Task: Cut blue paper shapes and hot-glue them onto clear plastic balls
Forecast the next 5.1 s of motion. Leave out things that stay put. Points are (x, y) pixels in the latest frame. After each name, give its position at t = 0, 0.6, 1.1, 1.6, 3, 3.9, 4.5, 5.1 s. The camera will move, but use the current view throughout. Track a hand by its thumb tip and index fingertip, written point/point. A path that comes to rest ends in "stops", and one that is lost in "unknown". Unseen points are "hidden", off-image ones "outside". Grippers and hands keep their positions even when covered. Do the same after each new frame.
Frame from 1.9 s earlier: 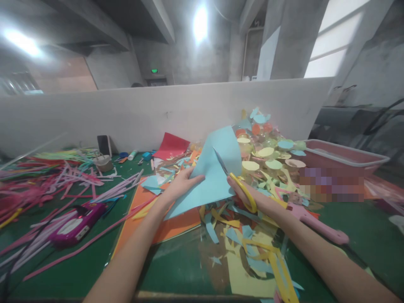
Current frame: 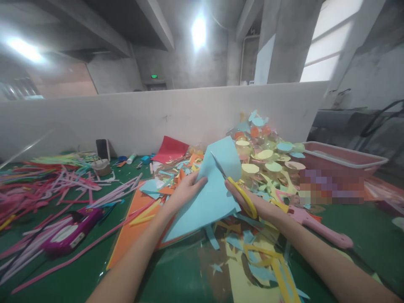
light blue paper sheet: (203, 200) (204, 201) (205, 203) (205, 206) (191, 176) (207, 183) (219, 179) (209, 168)
yellow-handled scissors: (234, 188) (234, 187) (235, 184) (235, 185) (225, 196) (227, 214) stops
light blue paper offcut strip: (228, 157) (228, 158) (231, 160) (233, 162) (256, 208) stops
left hand: (207, 178)/(210, 177) (207, 179)/(208, 179) (210, 182)/(209, 187) (212, 187)/(209, 193) (185, 162)/(188, 164) (198, 168)/(196, 167) (216, 187)/(212, 167) (191, 170)/(188, 167)
right hand: (224, 185)/(221, 196) (223, 183)/(234, 197) (224, 181)/(235, 199) (224, 181)/(232, 198) (220, 195)/(232, 204) (219, 183)/(223, 193) (229, 175)/(233, 188) (236, 171)/(235, 179)

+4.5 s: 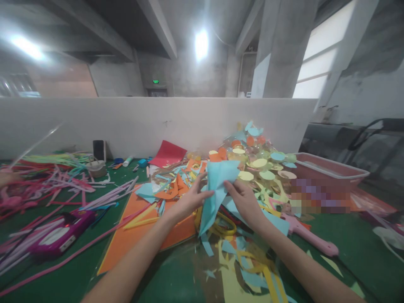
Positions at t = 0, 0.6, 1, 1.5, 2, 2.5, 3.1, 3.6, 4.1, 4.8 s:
light blue paper sheet: (216, 185) (206, 174) (210, 186) (214, 184) (211, 177) (212, 165) (213, 171) (213, 175) stops
left hand: (213, 192)/(209, 173) (188, 175)/(186, 172) (194, 177)/(192, 174) (199, 183)/(198, 181) unknown
right hand: (225, 181)/(228, 194) (232, 177)/(231, 186) (229, 180)/(226, 187) (231, 180)/(228, 183) (234, 179)/(235, 179) (243, 185)/(239, 178) (231, 175)/(229, 174) (234, 176)/(231, 174) (232, 178)/(230, 178) (236, 176)/(232, 178)

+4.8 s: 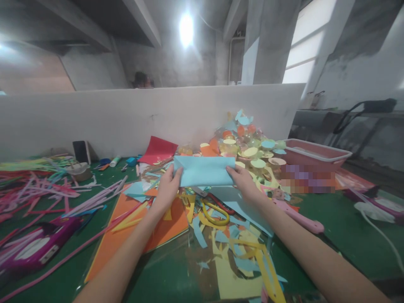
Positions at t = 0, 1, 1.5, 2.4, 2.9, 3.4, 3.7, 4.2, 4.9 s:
light blue paper sheet: (204, 171) (193, 154) (229, 165) (229, 163) (217, 159) (212, 160) (220, 157) (220, 158) (214, 160)
left hand: (185, 168)/(184, 171) (172, 164)/(173, 166) (198, 174)/(199, 176) (198, 175)/(200, 176) (191, 171)/(194, 170) unknown
right hand: (226, 167)/(223, 170) (219, 167)/(219, 166) (196, 193)/(202, 204) (199, 193)/(204, 199) (212, 178)/(221, 190) (207, 181)/(215, 191) (210, 177)/(221, 191) (218, 171)/(226, 184) (245, 151)/(247, 164)

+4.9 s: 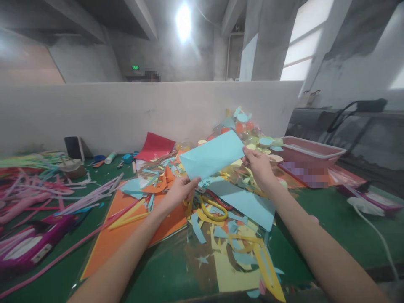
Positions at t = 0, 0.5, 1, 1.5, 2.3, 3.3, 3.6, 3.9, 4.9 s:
light blue paper sheet: (212, 157) (211, 153) (210, 165) (201, 169) (207, 158) (172, 153) (170, 152) (157, 146) (154, 147)
yellow-handled scissors: (210, 205) (210, 205) (210, 205) (210, 205) (210, 205) (208, 203) (208, 202) (208, 192) (214, 180)
left hand: (200, 177)/(193, 192) (200, 178)/(193, 193) (189, 168)/(189, 170) (198, 177)/(194, 181) (182, 164)/(179, 172) (158, 162)/(155, 158) (155, 162)/(151, 158) (146, 162)/(143, 158) (143, 164)/(141, 159)
right hand: (243, 147)/(245, 161) (228, 155)/(230, 165) (219, 166)/(225, 174) (208, 175)/(209, 166) (224, 162)/(222, 167) (210, 206)/(218, 202) (213, 203)/(219, 206) (210, 193)/(216, 198) (208, 176)/(213, 190)

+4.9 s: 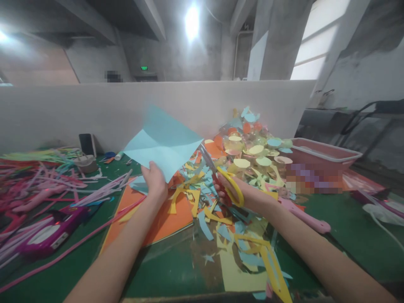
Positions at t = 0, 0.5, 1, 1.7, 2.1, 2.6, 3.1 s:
light blue paper sheet: (162, 145) (164, 144) (175, 144) (180, 144) stops
left hand: (152, 161)/(150, 156) (153, 163)/(150, 156) (162, 159)/(160, 154) (164, 160)/(164, 153) (165, 160)/(163, 154) (166, 160)/(165, 155) (169, 159)/(169, 155)

